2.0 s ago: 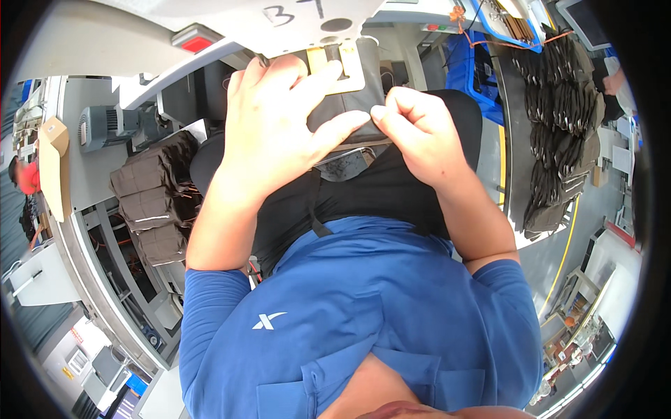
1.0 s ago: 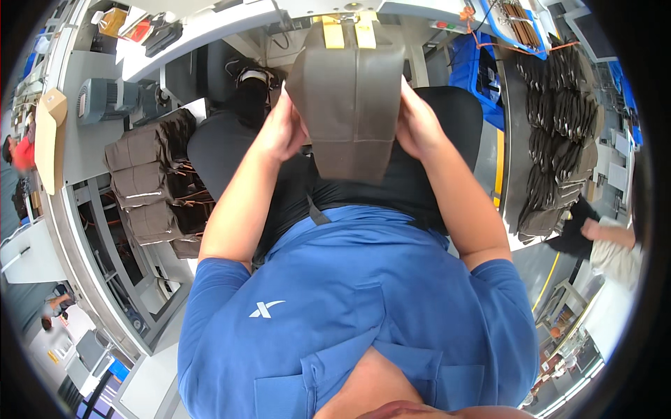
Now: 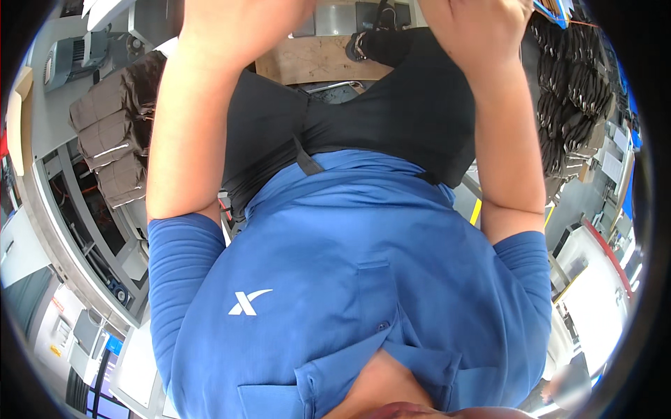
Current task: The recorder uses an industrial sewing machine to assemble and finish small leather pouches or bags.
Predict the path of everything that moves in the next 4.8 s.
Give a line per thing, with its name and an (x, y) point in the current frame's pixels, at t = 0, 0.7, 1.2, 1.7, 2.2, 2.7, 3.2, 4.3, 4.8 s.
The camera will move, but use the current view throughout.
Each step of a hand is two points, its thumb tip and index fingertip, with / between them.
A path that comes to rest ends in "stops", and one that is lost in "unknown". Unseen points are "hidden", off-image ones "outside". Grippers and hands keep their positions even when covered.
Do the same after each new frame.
dark brown zippered pouch: hidden hidden hidden hidden hidden hidden hidden outside (370, 2)
left hand: outside outside outside outside outside outside outside outside (300, 48)/(300, 13)

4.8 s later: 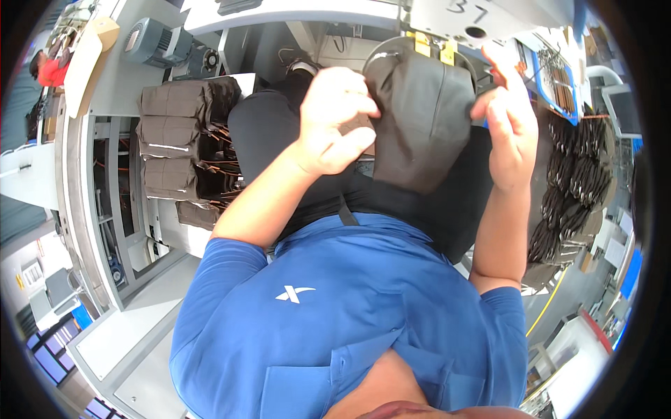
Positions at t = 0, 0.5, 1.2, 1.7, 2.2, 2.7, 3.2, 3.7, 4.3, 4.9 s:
dark brown zippered pouch: (421, 115) (413, 93) (412, 96) (409, 101) (427, 108) (429, 104) (427, 111) (426, 109) (410, 115) (435, 126)
left hand: (370, 138)/(373, 108) (393, 128)/(397, 100) (391, 107)/(369, 122) (385, 110)/(372, 109) (416, 117)/(423, 73) (421, 121)/(423, 78) (402, 146)/(404, 72) (388, 146)/(396, 75) (423, 135)/(400, 89) (290, 99)/(394, 105)
right hand: (486, 103)/(480, 113) (422, 152)/(428, 135) (436, 101)/(447, 133) (453, 59)/(450, 63) (452, 52)/(439, 56) (428, 67)/(435, 71) (430, 74)/(437, 80) (434, 68)/(439, 77) (424, 65)/(429, 81) (472, 141)/(437, 132)

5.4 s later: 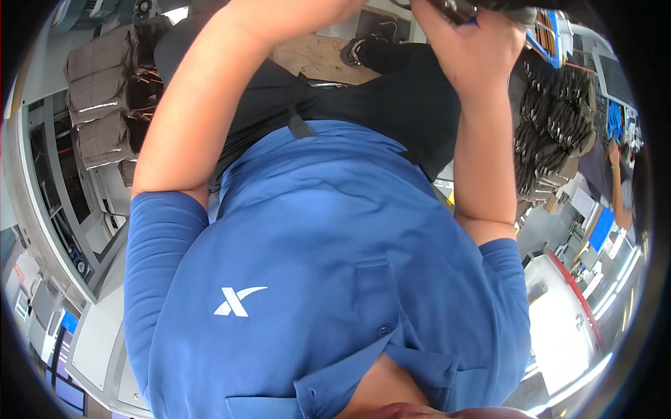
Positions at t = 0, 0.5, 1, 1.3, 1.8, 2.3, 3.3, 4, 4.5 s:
dark brown zippered pouch: (472, 7) outside outside outside (391, 9) outside (394, 3) (391, 5) (379, 17)
left hand: outside outside outside outside (337, 42)/(337, 20) (363, 4)/(333, 11) outside outside outside
right hand: outside outside (439, 3)/outside (427, 26)/(439, 26) (442, 17)/outside (399, 71)/(399, 40) (447, 10)/outside outside (420, 13)/outside

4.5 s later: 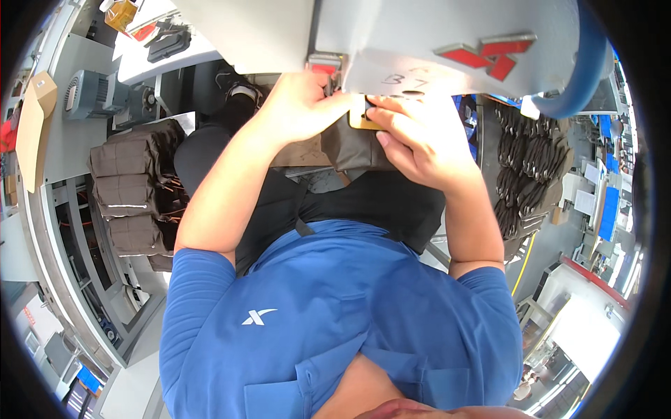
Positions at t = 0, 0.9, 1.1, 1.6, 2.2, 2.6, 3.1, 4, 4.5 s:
dark brown zippered pouch: (354, 145) (346, 141) (344, 141) (339, 136) (338, 136) (337, 141) (340, 137) (332, 123) (332, 142)
left hand: (336, 98)/(340, 85) (336, 96)/(343, 84) (336, 97)/(341, 83) (358, 87)/(364, 64) (352, 85)/(359, 63) (347, 91)/(358, 71) (332, 89)/(340, 74) (301, 78)/(313, 70) (309, 97)/(320, 81)
right hand: (385, 139)/(380, 120) (372, 141)/(375, 121) (367, 142)/(378, 129) (360, 137)/(367, 123) (359, 140)/(366, 121) (363, 146)/(369, 128) (367, 156)/(374, 136) (365, 148)/(373, 122) (348, 164)/(360, 126)

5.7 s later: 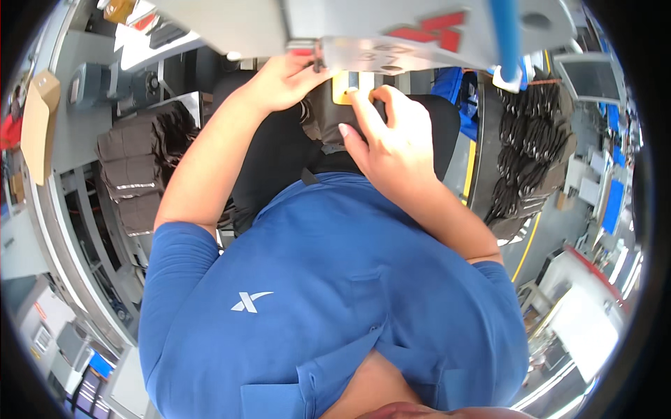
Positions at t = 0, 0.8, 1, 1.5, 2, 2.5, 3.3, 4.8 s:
dark brown zippered pouch: (330, 117) (349, 88) (347, 91) (355, 104) (365, 121) (357, 146) (351, 169) (404, 208)
left hand: (327, 73)/(336, 57) (330, 61)/(331, 48) (341, 45)/(337, 51) (345, 68)/(352, 50) (352, 144)/(353, 116) (351, 195)/(355, 178) (359, 221)/(357, 206) (361, 257)/(386, 182)
right hand: (349, 130)/(350, 96) (368, 110)/(377, 72) (367, 117)/(377, 75) (385, 107)/(396, 90) (382, 109)/(393, 130) (454, 37)/(456, 37) (410, 122)/(383, 104) (403, 190)/(404, 173)

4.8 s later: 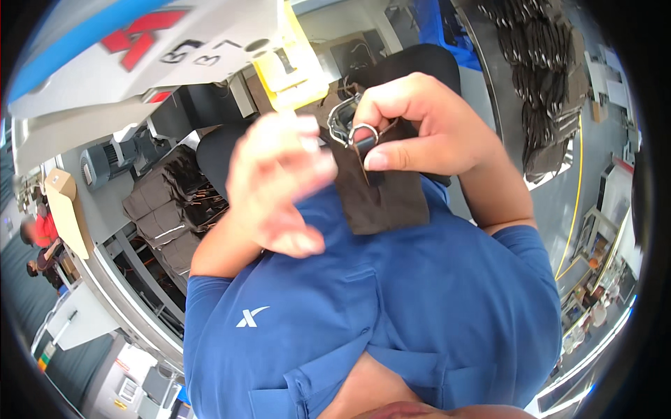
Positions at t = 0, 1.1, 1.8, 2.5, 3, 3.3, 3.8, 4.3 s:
dark brown zippered pouch: (380, 180) (380, 202) (339, 195) (302, 197) (303, 199) (291, 196) (226, 153) (237, 166)
left hand: (331, 253)/(328, 163) (340, 159)/(339, 156) (294, 222)/(277, 189) (244, 212)/(252, 161) (230, 221)/(236, 149) (232, 219)/(232, 156) (187, 185)/(186, 173) (224, 183)/(192, 175)
right hand: (367, 161)/(368, 140) (403, 168)/(399, 152) (399, 172)/(389, 140) (382, 241)/(373, 230) (379, 259)/(357, 229) (372, 250)/(357, 230) (301, 169)/(286, 162) (242, 151)/(222, 121)

